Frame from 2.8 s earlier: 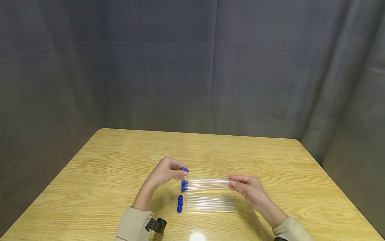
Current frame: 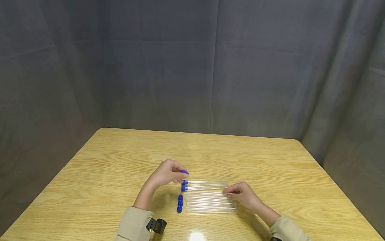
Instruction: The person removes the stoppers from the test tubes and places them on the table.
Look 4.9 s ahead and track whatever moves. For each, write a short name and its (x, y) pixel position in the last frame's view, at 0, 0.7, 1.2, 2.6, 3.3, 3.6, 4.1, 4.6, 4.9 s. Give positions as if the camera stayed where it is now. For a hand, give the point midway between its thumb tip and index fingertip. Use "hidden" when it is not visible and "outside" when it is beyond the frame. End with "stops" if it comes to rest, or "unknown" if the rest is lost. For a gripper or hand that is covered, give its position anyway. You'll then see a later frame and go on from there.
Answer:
blue stopper: (185, 173) (184, 177) (185, 176) (182, 189) (182, 192) stops
left hand: (189, 171) (188, 175) (188, 174) (184, 185) (184, 187) (184, 188) (183, 188) (183, 187) (184, 183)

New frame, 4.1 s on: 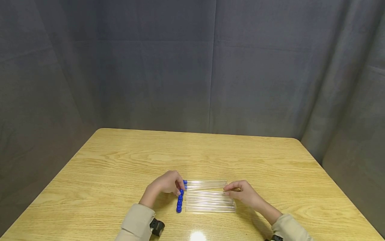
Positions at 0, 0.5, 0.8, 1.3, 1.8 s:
left hand: (183, 188) (182, 187) (183, 183) (182, 178) (184, 178)
right hand: (224, 187) (224, 187) (224, 185) (224, 179) (223, 178)

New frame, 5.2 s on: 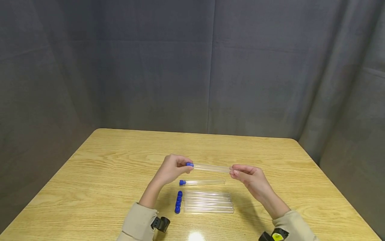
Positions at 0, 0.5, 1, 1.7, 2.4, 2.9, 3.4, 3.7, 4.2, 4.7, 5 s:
clear test tube: (212, 168) (211, 167) (210, 168) (210, 173) (210, 169) (211, 171) (212, 171) (211, 173) (210, 180) (209, 183) (209, 184)
right hand: (231, 167) (230, 166) (230, 166) (230, 170) (229, 168) (232, 169) (231, 169) (230, 171) (228, 176) stops

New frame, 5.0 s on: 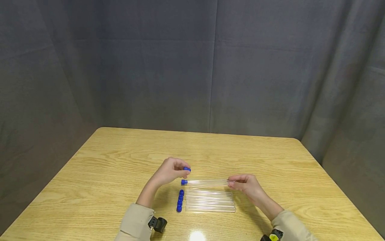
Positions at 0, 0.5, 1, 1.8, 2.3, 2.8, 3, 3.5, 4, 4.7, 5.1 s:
blue stopper: (187, 169) (187, 169) (186, 170) (186, 170) (186, 171) (186, 171) (186, 172) (185, 171) (184, 168) (186, 172) (184, 176)
left hand: (192, 168) (192, 168) (191, 169) (190, 170) (191, 170) (191, 170) (190, 170) (189, 170) (189, 166) (188, 169) (186, 175)
right hand: (228, 178) (226, 181) (225, 183) (225, 186) (226, 186) (226, 186) (225, 185) (225, 184) stops

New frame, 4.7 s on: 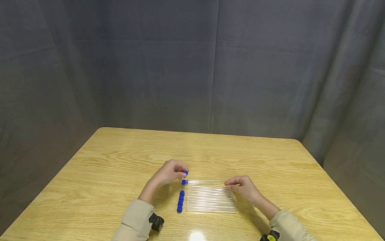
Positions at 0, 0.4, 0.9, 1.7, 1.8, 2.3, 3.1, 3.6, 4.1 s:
blue stopper: (186, 173) (184, 177) (185, 181) (183, 185) stops
left hand: (188, 170) (187, 175) (186, 179) (185, 182) (185, 182) (185, 183) (185, 183) (191, 172) (191, 169)
right hand: (225, 181) (225, 181) (225, 182) (225, 182) (225, 182) (225, 182) (226, 180) (225, 170) (222, 171)

